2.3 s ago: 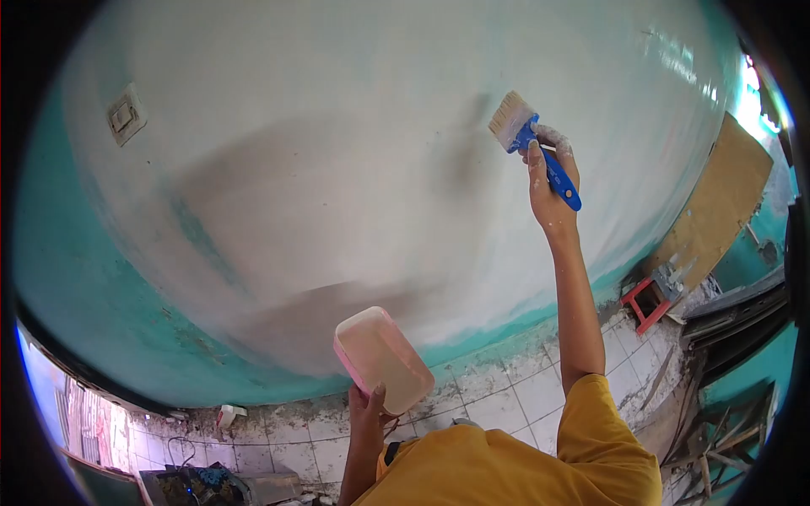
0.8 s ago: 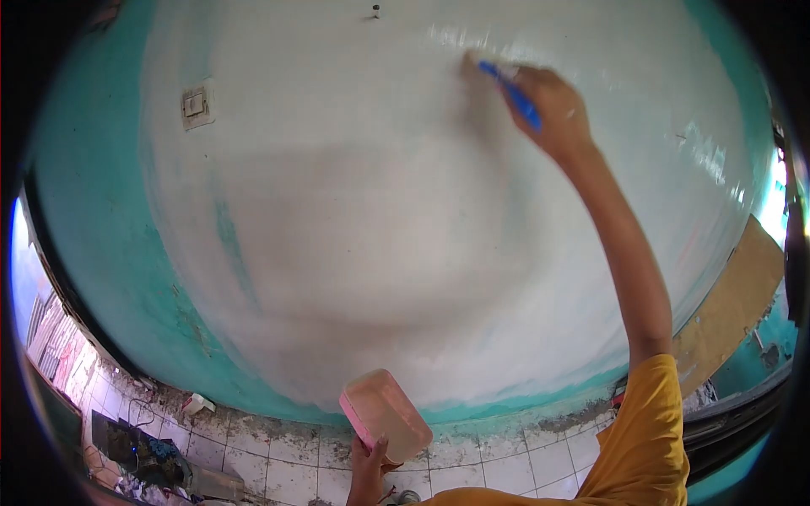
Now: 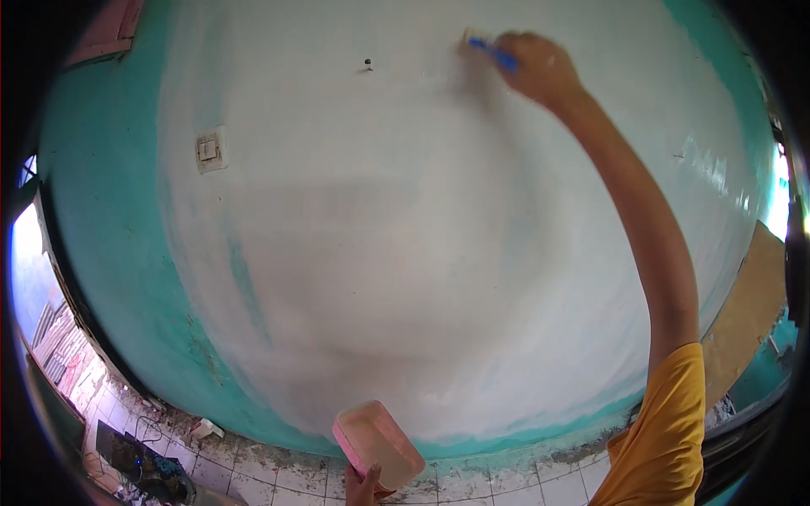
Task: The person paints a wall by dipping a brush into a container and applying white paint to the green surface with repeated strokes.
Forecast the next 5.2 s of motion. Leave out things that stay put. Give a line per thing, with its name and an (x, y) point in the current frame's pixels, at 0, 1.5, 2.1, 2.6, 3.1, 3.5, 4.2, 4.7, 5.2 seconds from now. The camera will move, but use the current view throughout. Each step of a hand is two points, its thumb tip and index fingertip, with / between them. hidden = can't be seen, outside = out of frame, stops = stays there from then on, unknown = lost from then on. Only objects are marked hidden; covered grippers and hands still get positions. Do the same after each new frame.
blue-handled paintbrush: (486, 48) (428, 81) (418, 51) (423, 161) (457, 228) (512, 34) (527, 37) (487, 215) (475, 206)
pink plastic paint container: (378, 445) (385, 448) (372, 453) (366, 459) (378, 463) (378, 463) (391, 455) (394, 448) (400, 446)
left hand: (376, 465)/(363, 452) (383, 467)/(368, 455) (372, 472)/(359, 460) (366, 479)/(351, 467) (378, 481)/(362, 467) (378, 482)/(365, 471) (389, 475)/(383, 465) (388, 468)/(378, 459) (394, 463)/(386, 459)
right hand: (496, 57)/(498, 50) (444, 92)/(445, 86) (433, 55)/(435, 54) (409, 179)/(449, 171) (464, 240)/(457, 225) (504, 37)/(511, 34) (516, 39)/(526, 39) (489, 225)/(488, 217) (488, 217)/(484, 209)

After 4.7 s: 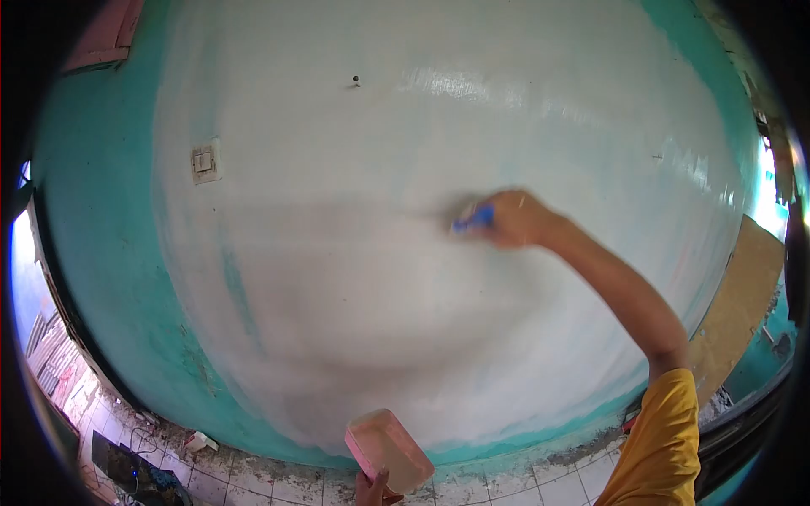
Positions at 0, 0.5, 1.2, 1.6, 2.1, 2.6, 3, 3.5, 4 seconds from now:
blue-handled paintbrush: (470, 220) (457, 212) (443, 129) (413, 206) (377, 303) (346, 145) (344, 253) (323, 291) (319, 395)
pink plastic paint container: (389, 450) (395, 448) (381, 448) (354, 445) (332, 445) (307, 445) (295, 443) (290, 439) (282, 414)
left hand: (383, 469)/(373, 462) (389, 465)/(381, 462) (375, 467)/(371, 466) (345, 464)/(345, 461) (320, 460)/(324, 460) (295, 460)/(298, 460) (283, 457)/(287, 456) (278, 453)/(283, 451) (273, 433)/(277, 427)
right hand: (471, 229)/(471, 223) (470, 222)/(466, 215) (449, 137)/(452, 127) (405, 219)/(413, 207) (386, 308)/(372, 297) (353, 152)/(355, 146) (349, 263)/(355, 251) (336, 297)/(312, 278) (315, 386)/(319, 383)

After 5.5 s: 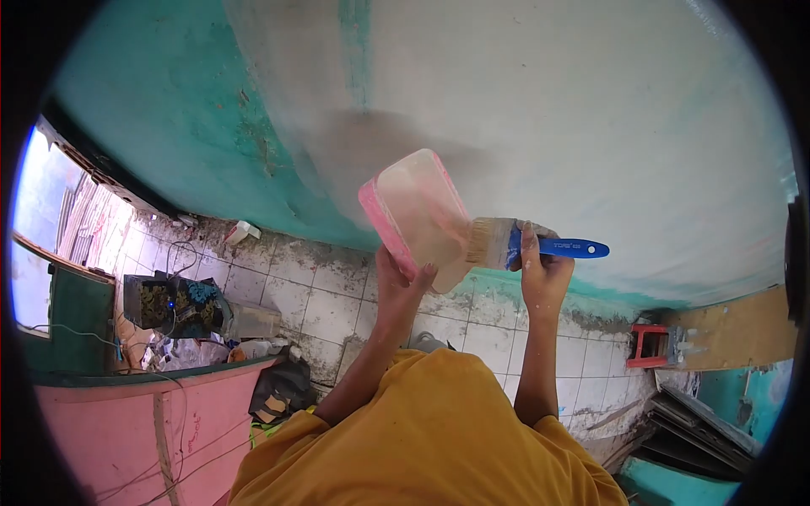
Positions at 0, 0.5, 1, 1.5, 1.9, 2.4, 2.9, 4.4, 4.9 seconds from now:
blue-handled paintbrush: (521, 245) (569, 186) hidden hidden hidden hidden hidden hidden hidden
pink plastic paint container: (415, 220) (441, 228) (401, 188) (379, 168) (377, 170) (387, 174) (412, 193) (395, 215) (354, 199)
left hand: (432, 263)/(401, 236) (447, 267)/(421, 247) (403, 225)/(386, 209) (377, 193)/(363, 178) (370, 193)/(362, 183) (383, 197)/(374, 187) (410, 221)/(399, 213) (394, 246)/(379, 226) (348, 227)/(344, 213)
right hand: (526, 229)/(520, 236) (568, 176)/(567, 170) unknown

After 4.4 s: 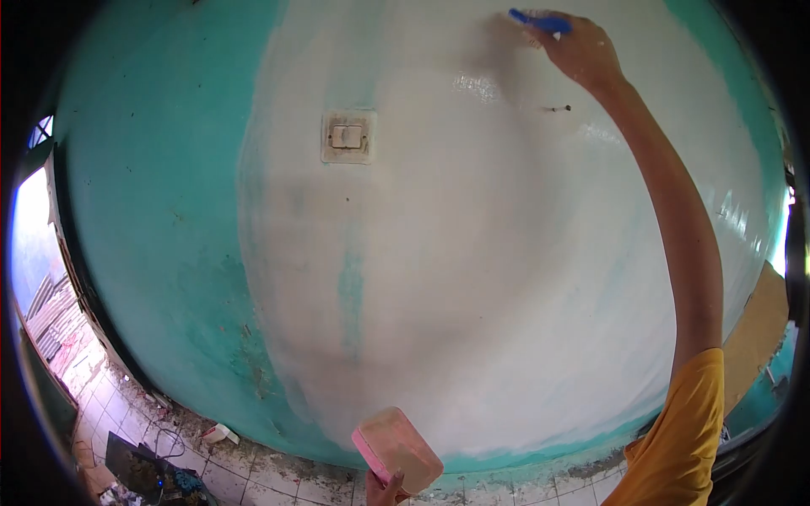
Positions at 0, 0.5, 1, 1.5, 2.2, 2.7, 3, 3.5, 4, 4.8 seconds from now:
blue-handled paintbrush: (529, 23) (481, 25) (446, 99) (426, 186) (422, 92) (388, 221) (418, 26) (412, 48) (393, 154) (415, 1)
pink plastic paint container: (397, 450) (362, 441) (350, 435) (352, 435) (360, 442) (348, 446) (354, 448) stops
left hand: (402, 474)/(383, 459) (363, 464)/(353, 450) (348, 456)/(341, 443) (350, 457)/(344, 446) (355, 459)/(344, 446) (348, 465)/(336, 450) (353, 467)/(345, 454) stops
right hand: (529, 31)/(544, 32) (465, 32)/(494, 33) (435, 106)/(459, 101) (422, 198)/(433, 188) (404, 101)/(447, 100) (400, 230)/(401, 219) (417, 27)/(440, 33) (392, 61)/(434, 51) (380, 162)/(405, 156) (410, 1)/(430, 1)

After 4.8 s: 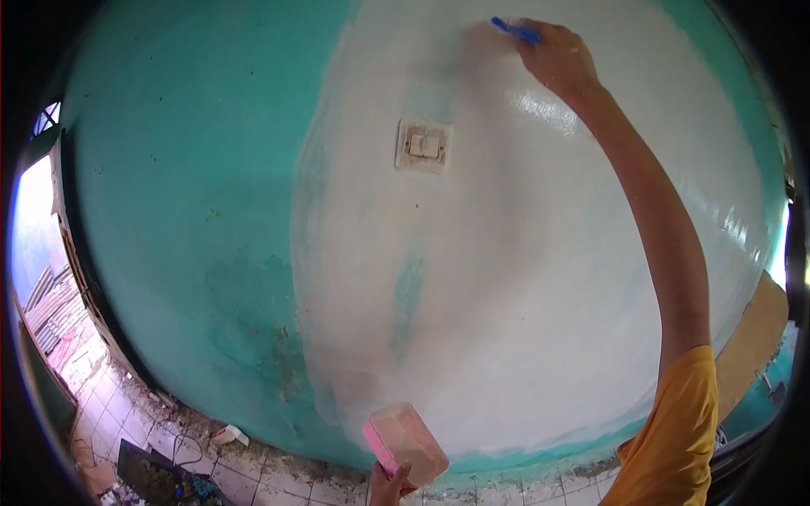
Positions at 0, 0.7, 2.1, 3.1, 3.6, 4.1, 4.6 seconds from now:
blue-handled paintbrush: (509, 30) (483, 167) (410, 474) (447, 450) (466, 421) (457, 334) (392, 358)
pink plastic paint container: (405, 445) (378, 454) (343, 446) (365, 439) (381, 441) (350, 430) (309, 431)
left hand: (405, 462)/(392, 451) (379, 474)/(368, 467) (358, 482)/(334, 455) (388, 471)/(352, 453) (401, 467)/(370, 453) (364, 460)/(341, 444) (317, 462)/(300, 444)
right hand: (509, 31)/(518, 31) (482, 173)/(488, 167) (403, 465)/(405, 462) (443, 442)/(443, 434) (466, 413)/(466, 406) (452, 338)/(456, 323) (397, 364)/(385, 348)

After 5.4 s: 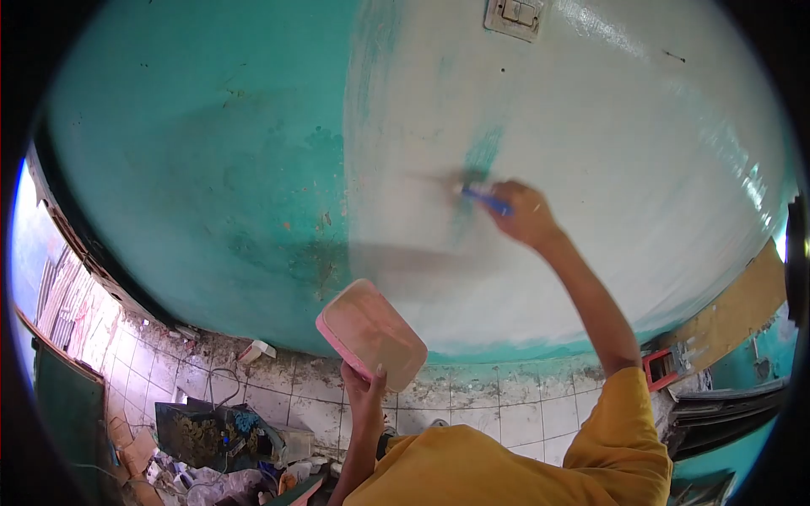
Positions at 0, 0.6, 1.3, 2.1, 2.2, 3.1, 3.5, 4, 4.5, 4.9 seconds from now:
blue-handled paintbrush: (480, 197) (475, 209) (456, 247) (464, 220) (489, 163) (477, 211) (449, 269) (448, 275) (490, 196) (451, 265)
pink plastic paint container: (371, 335) (374, 337) (373, 340) (372, 342) (373, 345) (367, 353) stops
left hand: (382, 368)/(358, 350) (383, 369)/(361, 353) (382, 372)/(359, 355) (379, 375)/(358, 359) (381, 376)/(359, 360) (375, 383)/(355, 368) unknown
right hand: (489, 204)/(476, 193) (484, 216)/(471, 201) (466, 251)/(453, 238) (473, 227)/(464, 213) (496, 170)/(494, 158) (480, 217)/(473, 200) (458, 275)/(447, 264) (455, 283)/(442, 268) (493, 195)/(491, 180) (458, 272)/(449, 258)

